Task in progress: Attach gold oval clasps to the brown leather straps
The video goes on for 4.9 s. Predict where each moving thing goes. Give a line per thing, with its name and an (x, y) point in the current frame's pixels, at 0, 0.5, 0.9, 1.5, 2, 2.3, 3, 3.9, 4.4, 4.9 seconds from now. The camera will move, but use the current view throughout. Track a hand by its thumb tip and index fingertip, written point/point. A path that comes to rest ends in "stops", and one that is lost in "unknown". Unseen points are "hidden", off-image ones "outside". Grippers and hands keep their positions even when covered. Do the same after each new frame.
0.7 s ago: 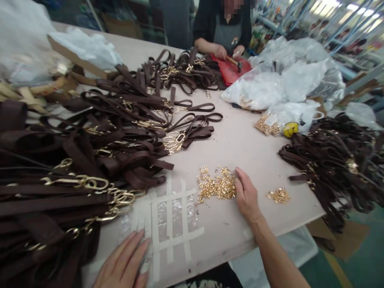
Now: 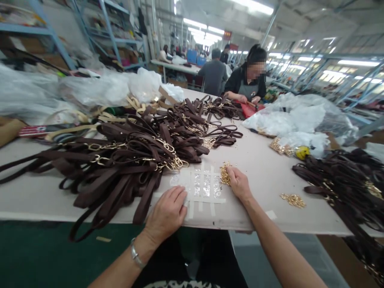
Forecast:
large pile of gold rivets: (225, 174) (227, 180) (228, 184) (229, 179) stops
small pile of gold rivet caps: (293, 201) (293, 201) (293, 201) (283, 194) (277, 193) (274, 192) (272, 188) (274, 194) stops
right hand: (228, 170)/(223, 168) (224, 163)/(224, 159) (227, 170)/(221, 165) (289, 185)/(287, 182) (271, 183)/(270, 178) (293, 188)/(296, 185) (273, 192)/(267, 186) (241, 203)/(237, 196) (232, 198)/(228, 193) (233, 198)/(229, 196)

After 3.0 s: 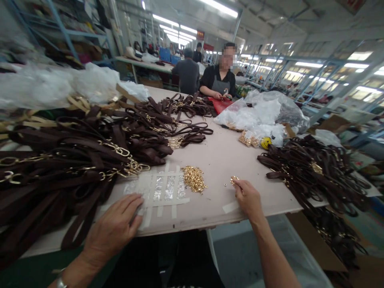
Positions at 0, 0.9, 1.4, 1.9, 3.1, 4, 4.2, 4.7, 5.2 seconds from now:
brown leather strap with gold clasp: hidden hidden hidden (135, 141) (152, 216) (164, 241) (164, 242) (167, 247) (180, 234)
single gold rivet: hidden hidden hidden hidden (186, 214) (168, 246) (168, 245) (170, 248) (184, 229)
left hand: (136, 214)/(141, 201) (114, 164)/(121, 162) unknown
right hand: (234, 184)/(230, 180) (201, 202)/(198, 195) (194, 199)/(190, 194) (193, 198)/(189, 197) (186, 219)/(187, 215) (169, 247)/(169, 245) (167, 249)/(168, 248) (168, 252)/(173, 252) (187, 229)/(192, 228)

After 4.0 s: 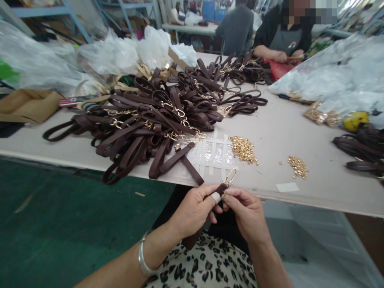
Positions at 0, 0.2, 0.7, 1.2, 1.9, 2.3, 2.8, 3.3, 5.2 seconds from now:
brown leather strap with gold clasp: (220, 191) (220, 192) (223, 196) (235, 190) (234, 180) (232, 179) (226, 181) (221, 186) (259, 228)
single gold rivet: (224, 196) (223, 195) (225, 198) (238, 188) hidden hidden hidden hidden hidden
left hand: (223, 194)/(231, 192) (221, 197)/(231, 192) (218, 202)/(233, 194) (230, 194)/(237, 182) (238, 188)/(240, 182) (235, 186)/(238, 179) (228, 187)/(235, 180) (219, 192)/(230, 184) (238, 200)/(246, 191)
right hand: (226, 197)/(224, 196) (224, 198)/(223, 198) (224, 201)/(227, 203) (243, 188)/(246, 190) (281, 163)/(277, 163) (272, 164)/(269, 162) (235, 185)/(234, 184) (230, 189)/(230, 188) (285, 212)/(276, 209)

